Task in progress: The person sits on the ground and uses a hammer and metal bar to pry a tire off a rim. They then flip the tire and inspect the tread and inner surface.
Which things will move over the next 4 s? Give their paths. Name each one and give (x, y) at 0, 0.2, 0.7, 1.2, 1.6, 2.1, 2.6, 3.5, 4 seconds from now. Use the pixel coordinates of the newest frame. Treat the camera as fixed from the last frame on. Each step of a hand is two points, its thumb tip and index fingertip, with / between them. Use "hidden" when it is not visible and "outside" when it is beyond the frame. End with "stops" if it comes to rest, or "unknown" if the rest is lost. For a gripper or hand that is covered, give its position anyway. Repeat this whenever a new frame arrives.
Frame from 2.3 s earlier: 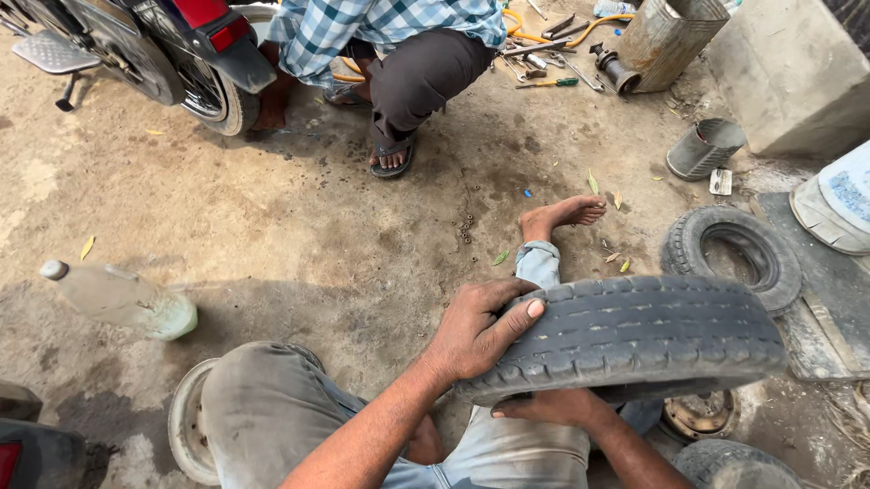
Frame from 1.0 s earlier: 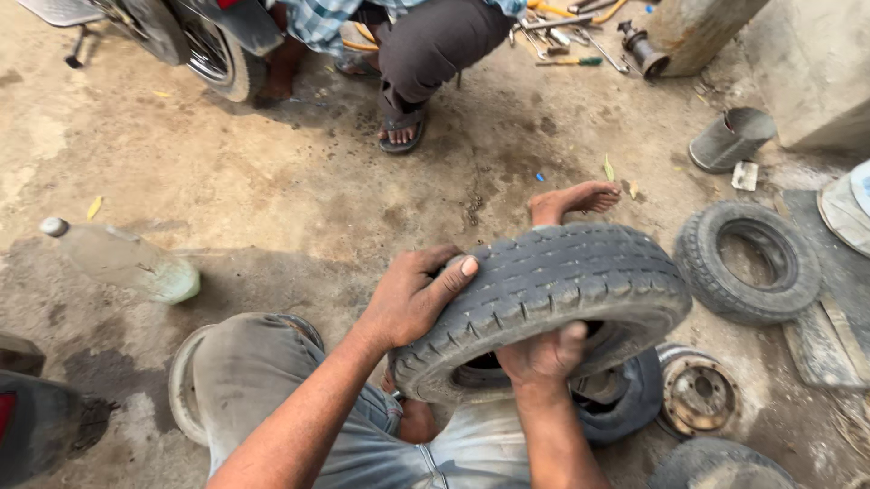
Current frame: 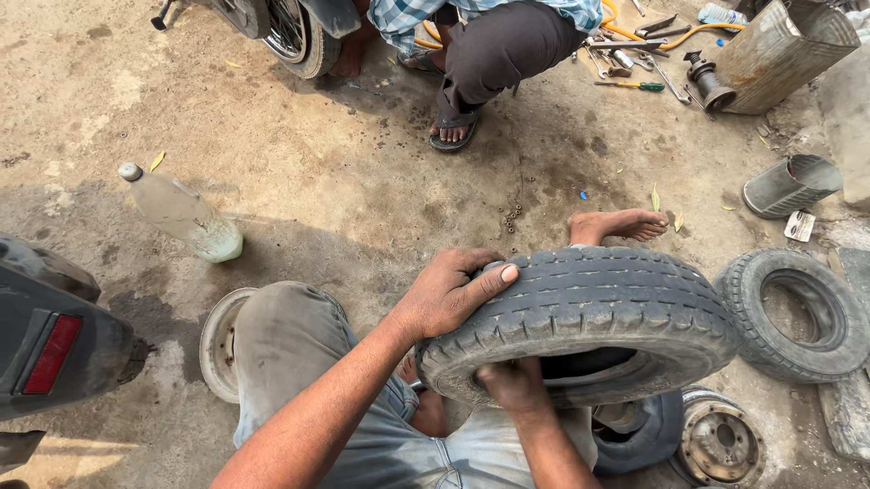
worn black rubber tire: (578, 327) (568, 326) (569, 324) (574, 330) (625, 338) (625, 347) (632, 345) (597, 319) (590, 323)
left hand: (513, 272)/(506, 276) (503, 271)/(503, 274) (501, 273)/(498, 276) (509, 279)/(509, 273) (556, 313)/(557, 269) (561, 307)/(567, 282) (562, 311)/(566, 282) (556, 258)/(548, 259) (551, 268)/(539, 272)
right hand: (489, 369)/(483, 314) (447, 404)/(453, 350) (483, 368)/(480, 318) (516, 327)/(522, 297) (551, 318)/(598, 288) (525, 428)/(512, 362) (636, 374)/(604, 310) (471, 386)/(471, 347) (476, 370)/(485, 317)

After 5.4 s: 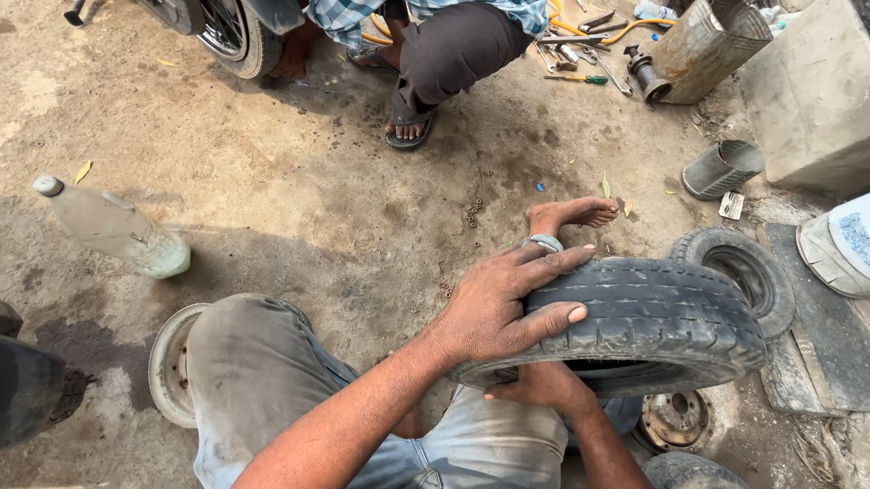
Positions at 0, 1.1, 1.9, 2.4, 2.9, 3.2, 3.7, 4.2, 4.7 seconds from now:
worn black rubber tire: (609, 327) (615, 330) (612, 327) (608, 326) (594, 330) (613, 341) (595, 325) (602, 318) (591, 320)
left hand: (578, 321)/(586, 253) (550, 343)/(546, 249) (546, 342)/(548, 245) (541, 331)/(548, 241) (524, 276)/(520, 273) (533, 292)/(535, 278) (509, 270)/(511, 267) (496, 275)/(505, 261) (486, 272)/(496, 262)
right hand: (484, 399)/(491, 335) (486, 357)/(484, 330) (485, 397)/(486, 341) (480, 371)/(485, 322) (623, 364)/(600, 309) (488, 405)/(491, 356) (540, 350)/(531, 304) (527, 359)/(523, 318) (503, 357)/(498, 323)

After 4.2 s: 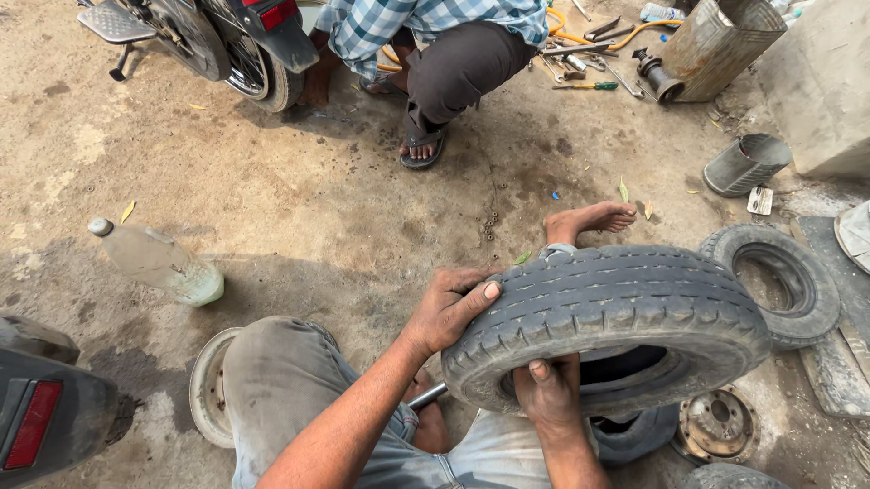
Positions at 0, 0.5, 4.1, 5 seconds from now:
worn black rubber tire: (605, 331) (595, 334) (326, 290) (416, 310)
left hand: (496, 291)/(506, 277) (486, 289)/(498, 278) (366, 293)/(358, 286) (392, 306)/(410, 297)
right hand: (532, 374)/(528, 332) (509, 373)/(505, 339) (352, 276)/(376, 244) (512, 315)/(493, 326)

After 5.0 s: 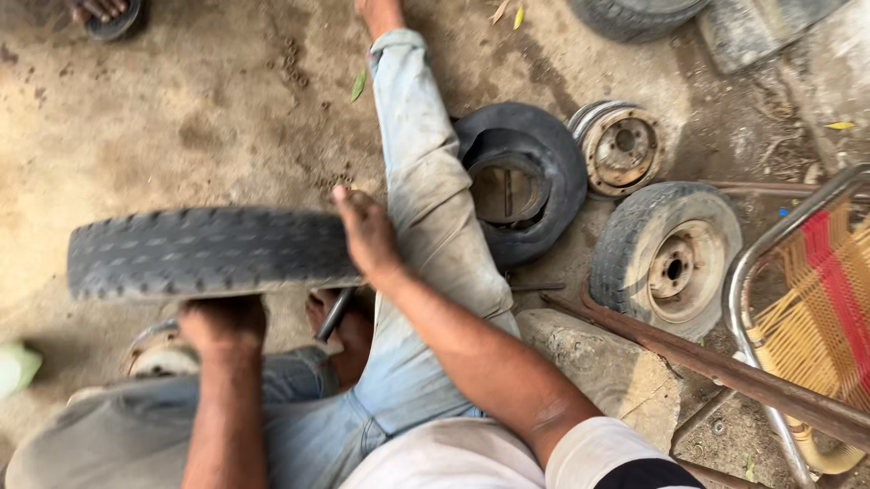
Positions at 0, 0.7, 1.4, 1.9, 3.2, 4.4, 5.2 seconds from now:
worn black rubber tire: (217, 254) (202, 238) (137, 258) (249, 274) (234, 267) (255, 261) (217, 234)
left hand: (185, 268)/(205, 235) outside outside (56, 286)/(106, 290) (48, 291)/(91, 281) (86, 285)/(126, 283) (9, 276)/(50, 258)
right hand: (337, 188)/(330, 203) (395, 225)/(390, 163) (264, 236)/(255, 166) (340, 189)/(337, 204) (332, 179)/(320, 190) (351, 171)/(339, 189) (355, 158)/(332, 163)

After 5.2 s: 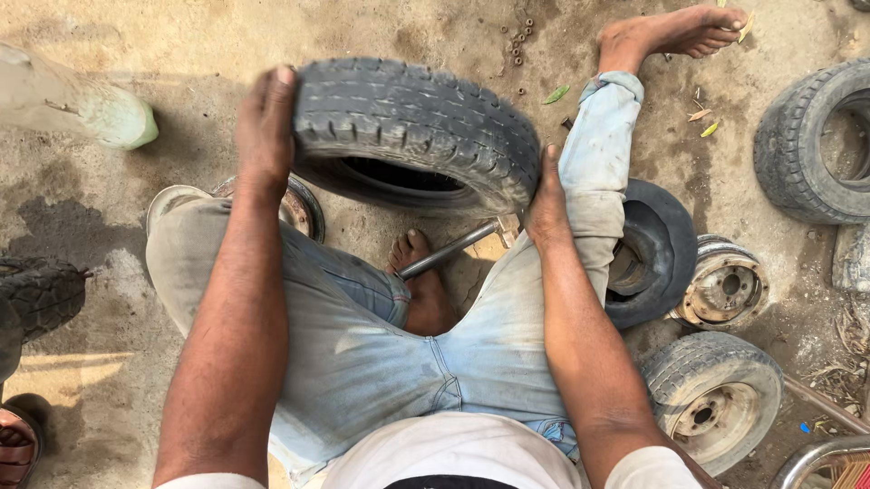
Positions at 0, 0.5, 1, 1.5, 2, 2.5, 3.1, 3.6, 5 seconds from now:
worn black rubber tire: (415, 137) (405, 174) (442, 126) (397, 128) (361, 175) (369, 110) (396, 99) (423, 126) (463, 159)
left hand: (270, 68)/(286, 70) (282, 98)/(297, 113) (264, 67)/(303, 70) (256, 61)/(262, 56) (286, 74)/(299, 57) (288, 83)/(338, 85) (359, 123)/(363, 94) (373, 145)/(383, 132) (436, 270)/(449, 208)
right hand: (562, 150)/(525, 138) (529, 160)/(495, 169) (616, 163)/(580, 140) (521, 182)/(506, 147) (408, 298)/(402, 204) (368, 266)/(377, 186) (377, 231)/(408, 172) (396, 261)/(416, 193) (581, 179)/(548, 159)

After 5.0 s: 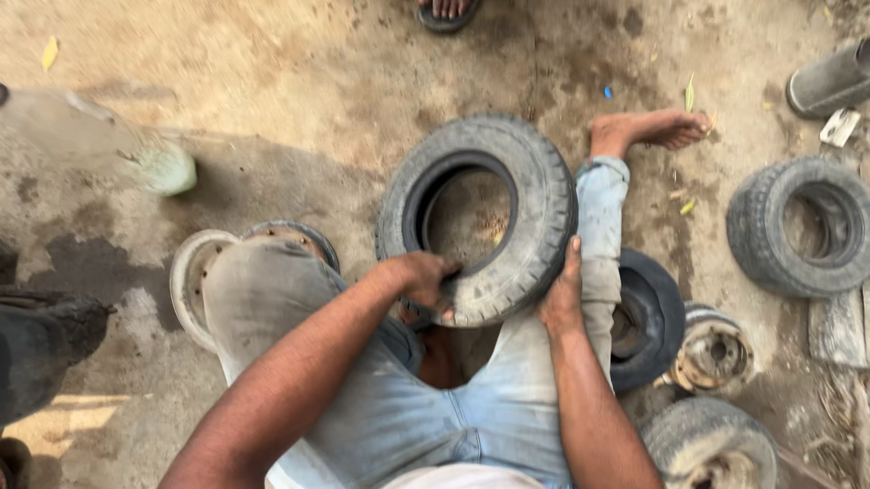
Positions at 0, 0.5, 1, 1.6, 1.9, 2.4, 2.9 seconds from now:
worn black rubber tire: (477, 220) (460, 218) (413, 191) (392, 182) (397, 175) stops
left hand: (448, 316)/(460, 263) (450, 329)/(440, 274) (432, 292)/(437, 247) (424, 251)/(416, 227) (397, 204)/(381, 195) (394, 184)/(377, 179) (402, 182)/(391, 173)
right hand: (579, 242)/(549, 226) (562, 232)/(541, 210) (450, 274)/(476, 237) (457, 269)/(464, 250) (419, 341)/(415, 278) (384, 445)/(347, 407) outside/(361, 408)

